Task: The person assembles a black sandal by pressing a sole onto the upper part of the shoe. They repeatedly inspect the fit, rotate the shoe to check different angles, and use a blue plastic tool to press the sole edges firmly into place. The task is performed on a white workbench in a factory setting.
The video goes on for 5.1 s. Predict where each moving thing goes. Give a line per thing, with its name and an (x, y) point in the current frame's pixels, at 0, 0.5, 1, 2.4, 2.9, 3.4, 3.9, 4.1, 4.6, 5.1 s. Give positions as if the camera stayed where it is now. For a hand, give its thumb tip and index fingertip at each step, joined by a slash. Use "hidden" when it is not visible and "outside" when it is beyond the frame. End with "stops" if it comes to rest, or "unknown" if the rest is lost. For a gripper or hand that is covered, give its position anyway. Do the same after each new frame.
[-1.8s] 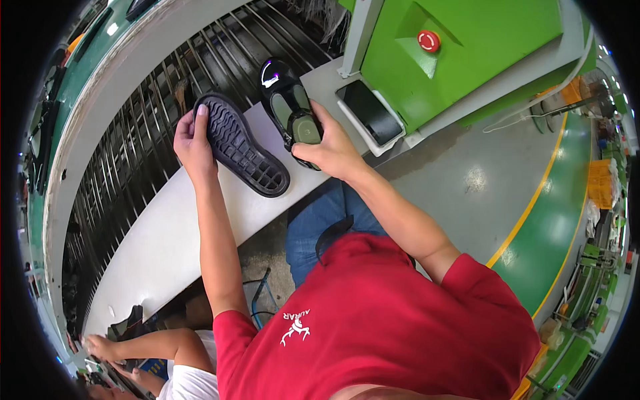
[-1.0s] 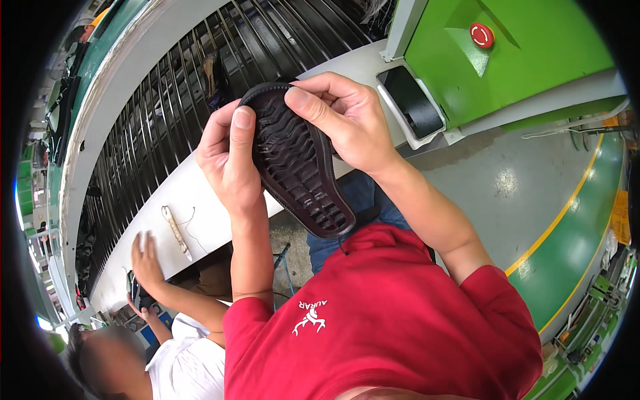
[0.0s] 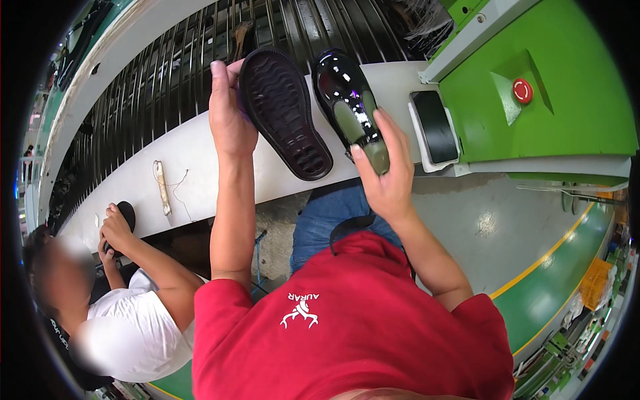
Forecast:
black rubber sole: (285, 114) (298, 111) (276, 119) (283, 89) (282, 96) (304, 125) (316, 126) (318, 117) (339, 101) (342, 108)
glossy black shoe upper on green last: (349, 108) (386, 110) (329, 148) (314, 159) (314, 161) (327, 177) (335, 180) (338, 179) (379, 135) (385, 132)
left hand: (231, 62)/(260, 59) (269, 58)/(279, 52) (245, 101)/(272, 63) (314, 122)/(279, 73) (313, 131)/(279, 76) (331, 179)/(299, 104) (343, 177)/(314, 108) (345, 166)/(317, 100) (336, 148)/(317, 109) (338, 146)/(325, 119)
right hand: (356, 150)/(376, 114) (379, 159)/(416, 123) (338, 208)/(370, 150) (329, 215)/(357, 155) (329, 217)/(356, 159) (332, 223)/(365, 171) (338, 216)/(374, 168) (342, 214)/(377, 165) (379, 199)/(400, 133) (390, 197)/(398, 127)

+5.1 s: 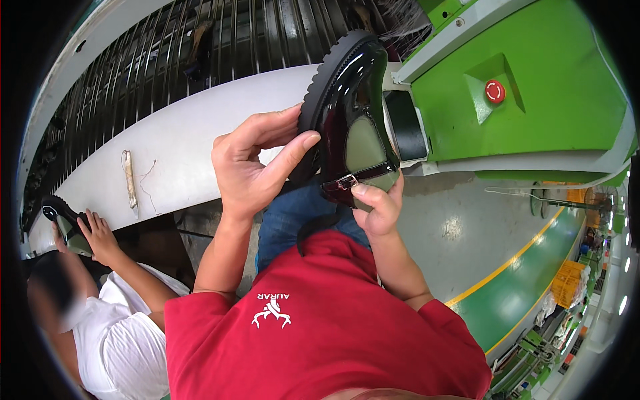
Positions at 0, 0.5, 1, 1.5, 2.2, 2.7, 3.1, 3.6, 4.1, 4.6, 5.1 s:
black rubber sole: (316, 100) (310, 108) (284, 119) (279, 162) (300, 152) (291, 126) (298, 96) (308, 111) (366, 113) (333, 102) (339, 104)
glossy black shoe upper on green last: (358, 125) (351, 127) (279, 171) (277, 213) (294, 207) (282, 172) (310, 157) (309, 155) (316, 115) (285, 102) (293, 103)
left hand: (311, 136)/(299, 109) (298, 125)/(299, 114) (228, 136)/(235, 106) (200, 163)/(252, 145) (240, 155)/(265, 135) (235, 116)/(248, 103) (315, 126)/(289, 75) (292, 107)/(282, 86) (345, 153)/(313, 47) (309, 119)/(287, 70) (315, 122)/(292, 73)
right hand: (360, 191)/(370, 124) (354, 189)/(371, 125) (296, 222)/(307, 168) (288, 185)/(287, 144) (320, 146)/(315, 145) (327, 227)/(341, 165) (327, 210)/(362, 164) (345, 207)/(367, 157) (315, 127)/(323, 70) (366, 67)/(320, 63) (367, 67)/(322, 61)

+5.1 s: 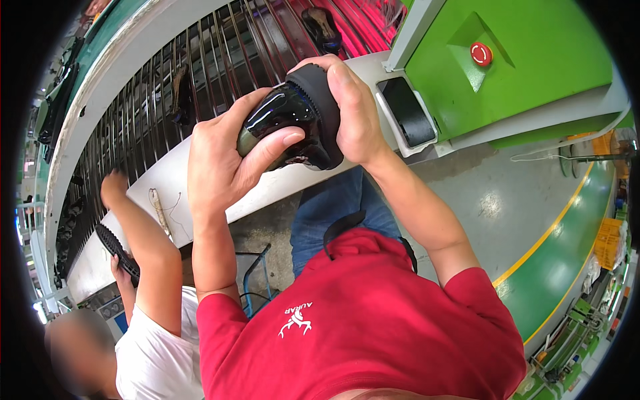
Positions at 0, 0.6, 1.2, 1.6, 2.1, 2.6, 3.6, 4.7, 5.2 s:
black rubber sole: (322, 110) (328, 110) (364, 179) (354, 164) (340, 105) (338, 112) (276, 168) (274, 172) (285, 168)
glossy black shoe upper on green last: (280, 120) (287, 122) (336, 201) (323, 186) (306, 124) (300, 125) (263, 144) (261, 152) (275, 143)
left hand: (301, 133)/(273, 93) (310, 132)/(281, 91) (353, 236)/(326, 159) (342, 220)/(314, 139) (326, 144)/(299, 95) (323, 136)/(296, 93) (261, 188)/(231, 124) (278, 186)/(239, 136) (277, 179)/(255, 116)
right hand: (336, 68)/(299, 73) (334, 77)/(307, 76) (396, 222)/(351, 159) (362, 175)/(336, 132) (351, 88)/(319, 78) (336, 89)/(314, 80) (303, 162)/(289, 145) (296, 166)/(292, 144) (298, 172)/(303, 129)

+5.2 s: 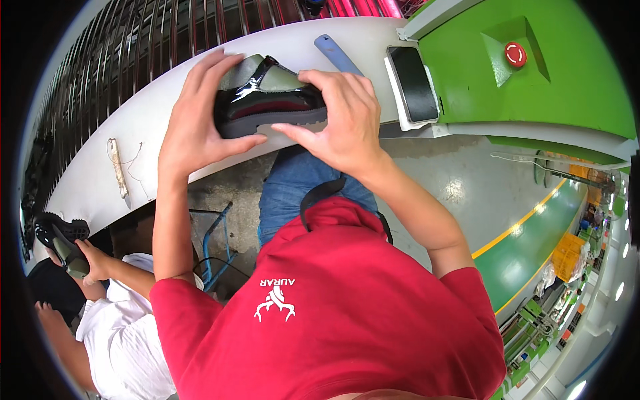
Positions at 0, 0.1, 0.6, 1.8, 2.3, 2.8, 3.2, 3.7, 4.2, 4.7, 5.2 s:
black rubber sole: (270, 121) (281, 125) (308, 117) (277, 119) (280, 117) (282, 115) (209, 79) (254, 96) (264, 109) stops
glossy black shoe upper on green last: (262, 90) (273, 97) (290, 105) (271, 102) (275, 102) (276, 97) (271, 86) (262, 64) (267, 80) (267, 77) (262, 81)
left hand: (256, 134)/(244, 55) (270, 128)/(272, 56) (289, 124)/(289, 80) (275, 127)/(277, 76) (276, 125)/(277, 76) (273, 124)/(272, 74) (179, 81)/(217, 32) (210, 93)/(179, 50) (238, 109)/(216, 64) (242, 105)/(226, 61) (234, 109)/(222, 64)
right hand: (283, 128)/(301, 78) (287, 133)/(299, 80) (301, 135)/(306, 94) (267, 142)/(286, 99) (271, 143)/(289, 97) (272, 146)/(298, 78) (270, 172)/(270, 66) (277, 124)/(318, 38) (284, 129)/(307, 56) (281, 130)/(310, 49) (280, 130)/(307, 49)

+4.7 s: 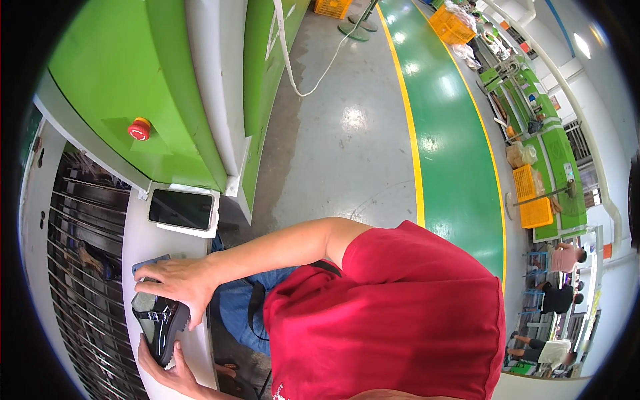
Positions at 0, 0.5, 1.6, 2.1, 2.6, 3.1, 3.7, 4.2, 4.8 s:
black rubber sole: (175, 332) (177, 332) (182, 334) (181, 333) (183, 333) (182, 330) (123, 356) (108, 336) (136, 320)
glossy black shoe upper on green last: (156, 320) (158, 324) (164, 317) (164, 316) (165, 317) (163, 315) (154, 346) (151, 335) (152, 342)
left hand: (172, 341)/(140, 337) (175, 345)/(142, 340) (194, 347)/(146, 335) (184, 337)/(148, 335) (184, 335)/(148, 334) (184, 332)/(148, 333) (127, 358)/(112, 353) (121, 335)/(99, 330) (90, 341)/(94, 311)
right hand: (196, 324)/(139, 290) (195, 327)/(139, 291) (198, 328)/(144, 289) (198, 328)/(144, 287) (201, 326)/(144, 285) (192, 319)/(144, 277) (190, 327)/(157, 315) (207, 323)/(172, 308) (218, 344)/(178, 339)

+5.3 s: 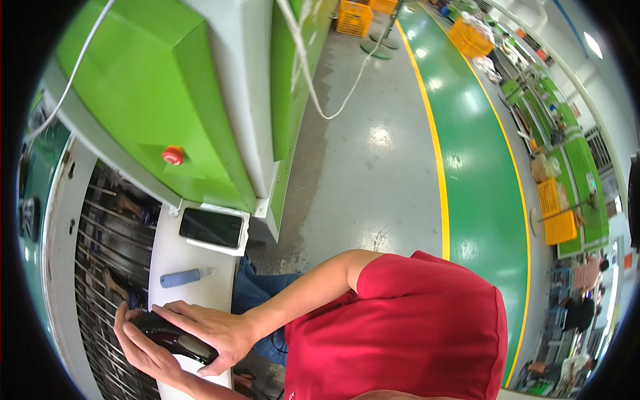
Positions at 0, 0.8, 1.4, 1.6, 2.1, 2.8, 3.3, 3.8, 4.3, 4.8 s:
black rubber sole: (160, 318) (165, 305) (162, 305) (161, 306) hidden hidden hidden hidden hidden hidden
glossy black shoe upper on green last: (178, 340) (175, 327) stops
left hand: (124, 326)/(122, 307) (135, 313)/(125, 298) (135, 314)/(124, 300) (135, 315)/(123, 301) (134, 306)/(124, 291) (133, 309)/(124, 294) (133, 311)/(122, 295) (133, 310)/(122, 295) (131, 313)/(117, 297) (134, 323)/(115, 303)
right hand: (212, 375)/(158, 306) (208, 357)/(157, 294) stops

